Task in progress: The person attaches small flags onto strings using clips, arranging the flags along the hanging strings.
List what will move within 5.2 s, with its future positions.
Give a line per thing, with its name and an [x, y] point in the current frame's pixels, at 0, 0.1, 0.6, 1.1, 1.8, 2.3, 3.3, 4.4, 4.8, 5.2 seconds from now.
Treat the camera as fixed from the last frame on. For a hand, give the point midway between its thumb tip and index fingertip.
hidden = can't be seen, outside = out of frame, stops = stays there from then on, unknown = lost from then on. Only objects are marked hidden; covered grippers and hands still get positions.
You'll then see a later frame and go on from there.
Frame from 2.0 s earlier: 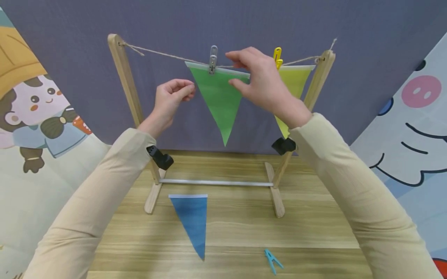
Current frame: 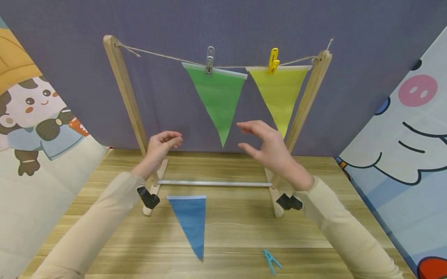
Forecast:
light blue clothespin: [271, 260] [271, 260] [271, 260] [271, 260] [271, 260] [271, 260] [271, 260] [273, 258] [271, 256] [267, 248]
left hand: [182, 137] [182, 139] [181, 151] [179, 163] [177, 180] [173, 188] [171, 197] [171, 201] [174, 202] [178, 197]
right hand: [240, 135] [241, 139] [241, 158] [245, 175] [252, 209] [258, 230] [267, 258] [274, 271] [275, 268] [272, 256]

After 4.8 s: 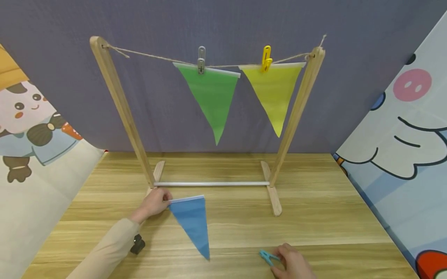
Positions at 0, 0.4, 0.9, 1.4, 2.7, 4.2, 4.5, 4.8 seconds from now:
blue triangular flag: [193, 219] [196, 216] [194, 203] [191, 191] [183, 156] [176, 133] [176, 127] [176, 121]
light blue clothespin: [268, 257] [264, 248] [260, 231] [256, 211] [243, 172] [222, 129] [217, 117] [214, 108]
left hand: [170, 203] [175, 199] [173, 186] [170, 177] [162, 148] [152, 113] [150, 105] [149, 98]
right hand: [273, 267] [270, 256] [267, 238] [264, 219] [252, 177] [233, 131] [229, 119] [227, 110]

